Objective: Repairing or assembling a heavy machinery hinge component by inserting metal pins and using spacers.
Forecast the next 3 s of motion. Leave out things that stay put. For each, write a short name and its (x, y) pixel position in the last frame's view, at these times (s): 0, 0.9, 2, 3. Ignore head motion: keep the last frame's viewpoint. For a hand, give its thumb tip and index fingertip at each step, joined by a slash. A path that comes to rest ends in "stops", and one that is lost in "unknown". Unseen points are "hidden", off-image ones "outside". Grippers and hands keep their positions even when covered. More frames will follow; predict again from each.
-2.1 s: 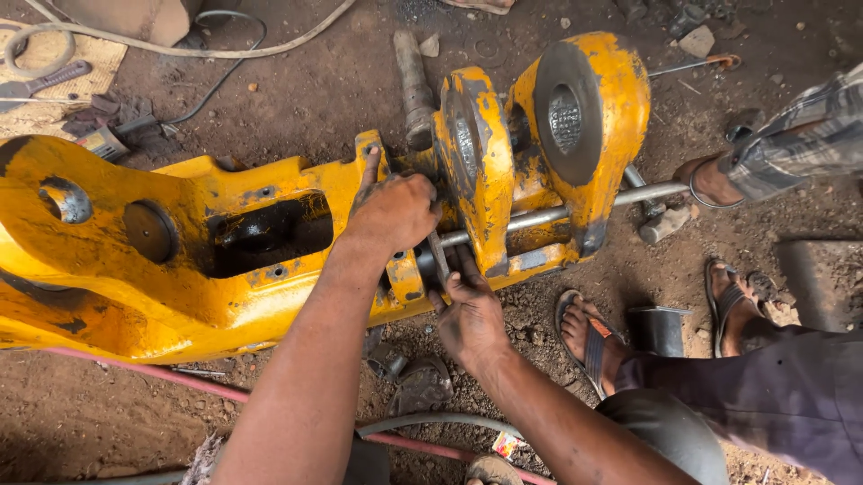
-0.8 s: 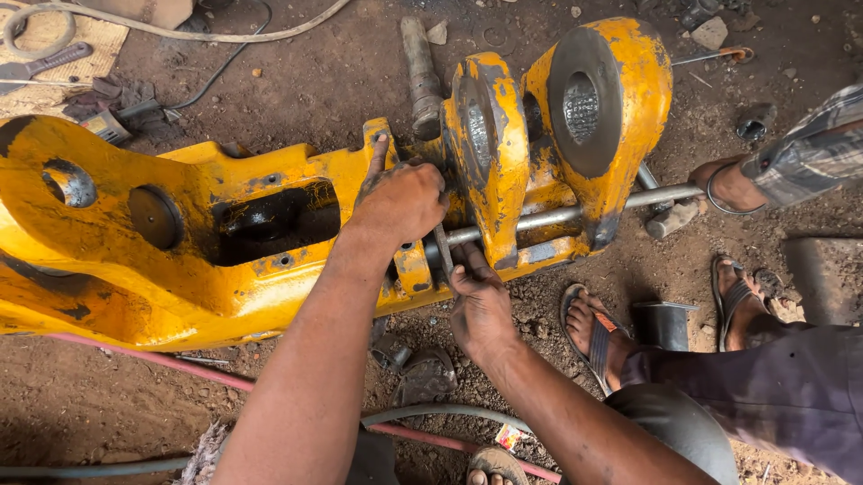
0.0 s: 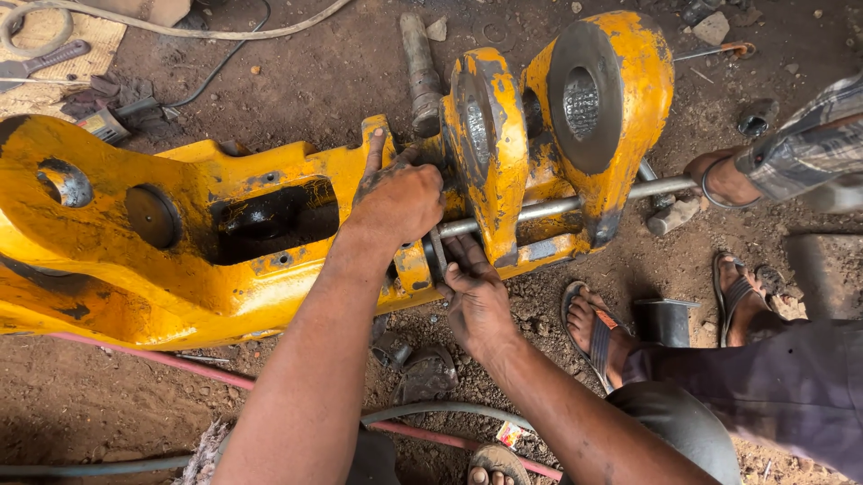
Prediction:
left hand: (431, 198)/(422, 194) (430, 203)/(425, 194) (444, 182)/(429, 184) (149, 127)/(101, 98)
right hand: (443, 266)/(453, 232) (443, 267)/(461, 231) (439, 267)/(461, 244) (445, 276)/(460, 250)

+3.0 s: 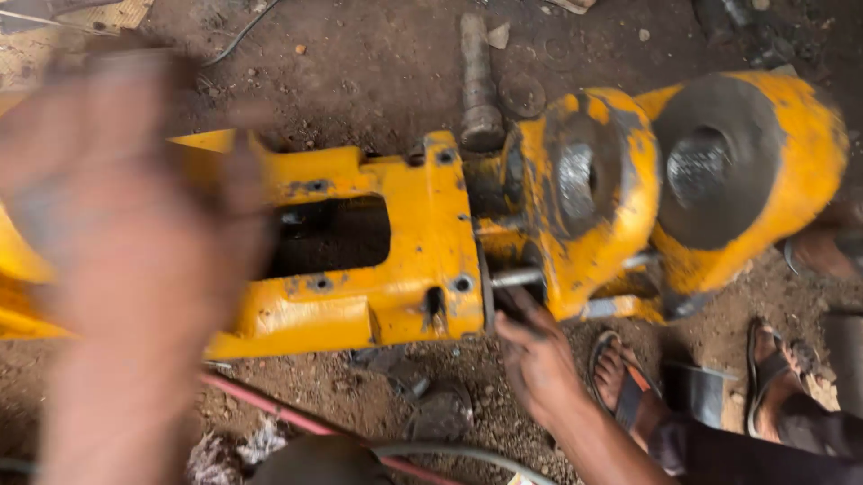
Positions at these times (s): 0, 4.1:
round metal spacer disc: (485, 286) (564, 412)
left hand: (254, 139)/(206, 98) (406, 160)/(391, 165)
right hand: (500, 321)/(508, 289) (738, 342)/(714, 333)

